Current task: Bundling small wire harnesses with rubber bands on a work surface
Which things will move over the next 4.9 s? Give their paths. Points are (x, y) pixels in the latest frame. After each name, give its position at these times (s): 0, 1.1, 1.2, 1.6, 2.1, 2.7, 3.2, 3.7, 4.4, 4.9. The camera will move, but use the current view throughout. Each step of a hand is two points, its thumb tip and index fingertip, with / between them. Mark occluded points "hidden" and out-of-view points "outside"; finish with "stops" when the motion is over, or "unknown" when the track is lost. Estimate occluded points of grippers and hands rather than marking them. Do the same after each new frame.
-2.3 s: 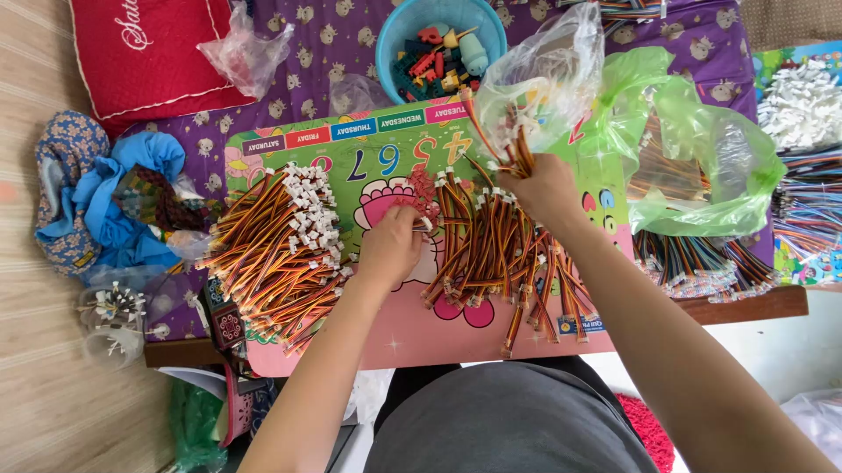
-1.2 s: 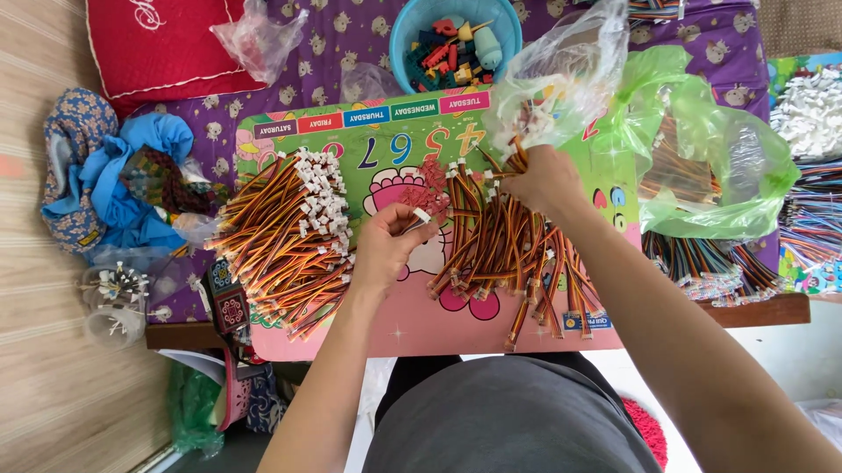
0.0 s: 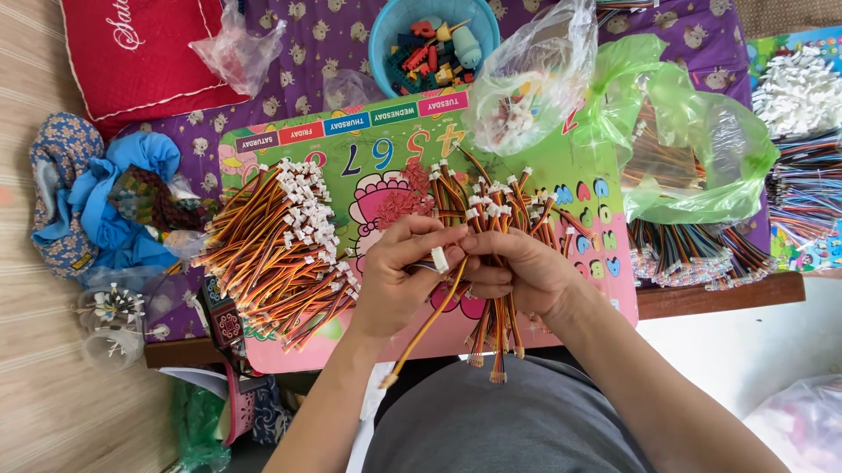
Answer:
bunch of orange wire harnesses with white plugs: (497, 269) (517, 265) (514, 260) (516, 255) (557, 244) (562, 252) (574, 258) (533, 266) stops
wide white connector with short dark wires: (437, 260) (450, 278) (450, 275) (452, 266) (407, 222) (428, 226) (389, 221) (461, 257) (459, 254) (463, 263)
left hand: (460, 252)/(459, 227) (450, 269)/(465, 250) (455, 264)/(468, 242) (454, 267)/(462, 241) (444, 244)/(433, 212) (422, 238)/(421, 228) (404, 222)/(408, 239) (471, 269)/(480, 243) (471, 257)/(480, 243) (468, 279)/(477, 253)
right hand: (468, 248)/(463, 252) (465, 257)/(467, 260) (466, 254)/(469, 259) (455, 258)/(453, 251) (521, 209)/(518, 220) (544, 269)/(550, 251) (529, 266)/(520, 259) (486, 260)/(485, 253) (480, 260)/(482, 254) (479, 266)/(480, 243)

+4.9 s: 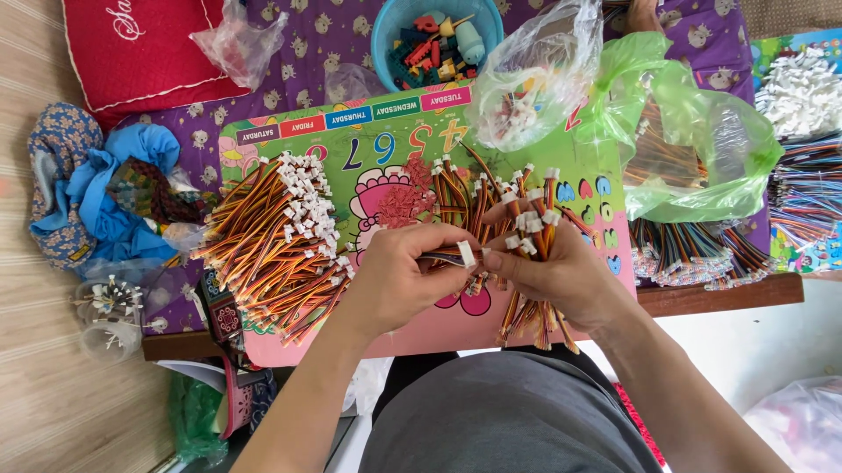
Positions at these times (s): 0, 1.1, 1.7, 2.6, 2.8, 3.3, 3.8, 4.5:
bunch of orange wire harnesses with white plugs: (534, 263) (534, 271) (625, 252) (583, 241) (521, 255) (517, 263) (518, 268) (526, 267)
wide white connector with short dark wires: (463, 255) (475, 267) (390, 230) (422, 216) (430, 215) (456, 248) (456, 266) (467, 267)
left hand: (468, 271)/(477, 245) (480, 277)/(484, 247) (421, 237)/(413, 224) (417, 225)/(413, 218) (423, 226)/(436, 209) (454, 257)/(468, 233) (444, 264)/(465, 246) (469, 266)/(472, 244)
right hand: (479, 258)/(481, 235) (477, 265)/(478, 264) (584, 218)/(584, 224) (533, 222)/(530, 232) (471, 236)/(472, 242) (470, 244)/(470, 240) (465, 257)/(468, 256) (468, 258)/(469, 254)

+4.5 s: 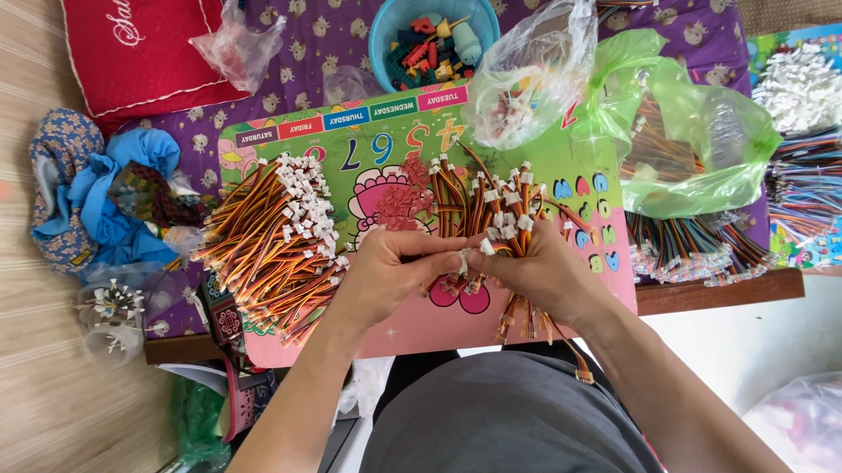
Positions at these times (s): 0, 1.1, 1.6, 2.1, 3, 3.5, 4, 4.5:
bunch of orange wire harnesses with white plugs: (520, 260) (532, 186) (516, 177) (578, 192) (541, 250) (543, 248) (551, 208) (466, 123)
wide white connector with short dark wires: (460, 261) (381, 197) (422, 215) (426, 196) (478, 258) (481, 257) (443, 240) (377, 167)
left hand: (463, 260)/(465, 239) (405, 194)/(401, 197) (419, 223)/(417, 218) (429, 211)/(424, 196) (477, 243)/(495, 228) (482, 260)/(488, 233) (472, 258)/(462, 227) (387, 176)/(380, 171)
right hand: (462, 253)/(463, 249) (490, 194)/(503, 211) (503, 190)/(515, 186) (548, 209)/(570, 222) (494, 244)/(498, 246) (487, 253)/(494, 259) (511, 177)/(513, 192) (460, 135)/(466, 130)

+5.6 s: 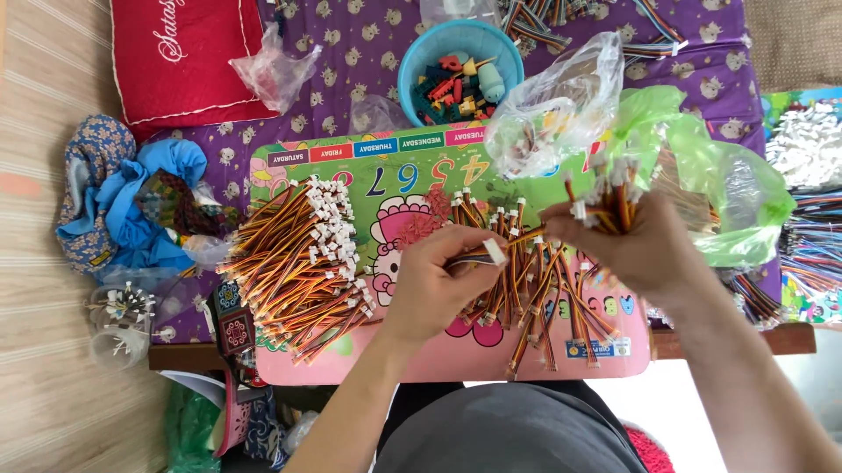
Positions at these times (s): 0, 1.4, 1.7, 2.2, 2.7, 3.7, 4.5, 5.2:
bunch of orange wire harnesses with white plugs: (613, 221) (571, 292) (613, 260) (536, 225) (563, 240) (595, 305) (595, 304) (588, 305)
wide white connector with short dark wires: (491, 252) (520, 278) (435, 227) (427, 186) (421, 185) (532, 296) stops
left hand: (499, 265)/(502, 244) (525, 287)/(517, 270) (458, 243)/(446, 229) (426, 193)/(421, 189) (421, 200)/(420, 196) (520, 297)/(541, 274) (528, 301)/(551, 280) (537, 303)/(540, 277)
right hand: (553, 230)/(550, 226) (530, 276)/(527, 279) (589, 212)/(590, 231) (515, 228)/(533, 231) (530, 252)/(543, 256) (543, 292)/(545, 298) (549, 293)/(551, 293) (540, 297)/(542, 301)

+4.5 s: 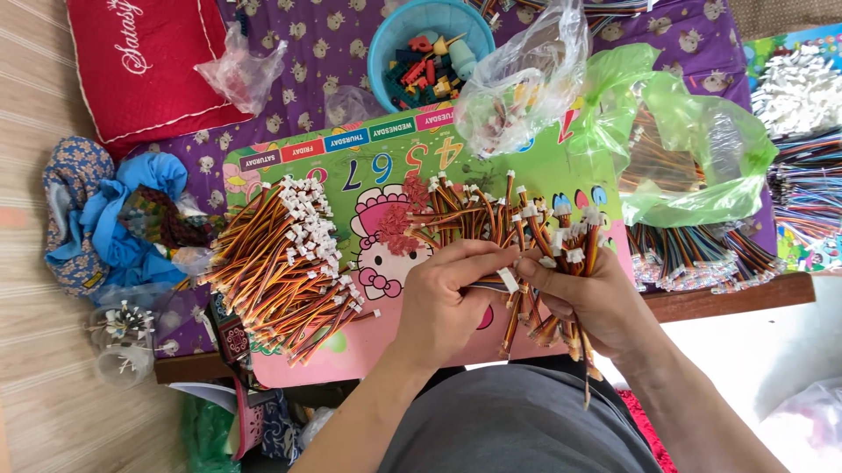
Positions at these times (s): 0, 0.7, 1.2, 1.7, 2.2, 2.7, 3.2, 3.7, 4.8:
bunch of orange wire harnesses with white plugs: (566, 276) (556, 278) (561, 268) (565, 224) (536, 161) (558, 157) (601, 218) (552, 258) (538, 275)
wide white connector with short dark wires: (505, 280) (501, 278) (494, 277) (382, 181) (401, 180) (382, 186) (469, 235) (481, 273) (491, 264)
left hand: (497, 280)/(516, 257) (504, 281)/(505, 255) (500, 286)/(496, 250) (400, 191)/(392, 191) (401, 190)/(395, 186) (395, 194)/(399, 193) (483, 249)/(490, 230) (470, 263)/(489, 248) (505, 276)/(493, 246)
right hand: (519, 270)/(521, 269) (509, 275)/(511, 278) (530, 226)/(537, 246) (544, 187)/(554, 180) (511, 171)/(527, 173) (526, 175)/(538, 175) (544, 230)/(542, 214) (498, 257)/(504, 254) (493, 246)/(501, 257)

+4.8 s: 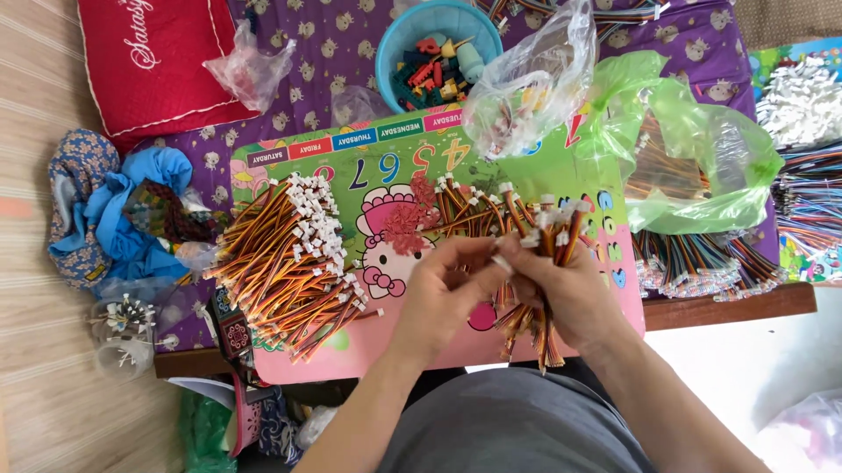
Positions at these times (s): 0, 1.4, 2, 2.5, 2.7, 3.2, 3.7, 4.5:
bunch of orange wire harnesses with white plugs: (545, 276) (573, 172) (596, 217) (562, 249) (558, 252) (539, 261) (562, 255) (526, 248)
wide white connector with short dark wires: (499, 264) (448, 215) (502, 223) (498, 220) (496, 217) (490, 214) (377, 191) (413, 186)
left hand: (512, 276)/(500, 246) (458, 224)/(459, 209) (515, 236)/(514, 236) (500, 240)/(502, 242) (498, 241)/(498, 245) (487, 236)/(490, 240) (389, 203)/(383, 203) (421, 204)/(422, 199)
right hand: (501, 247)/(508, 258) (530, 183)/(545, 189) (536, 223)/(537, 216) (512, 229)/(522, 239) (509, 225)/(519, 235) (499, 228)/(507, 235) (526, 232)/(524, 229) (476, 231)/(477, 229)

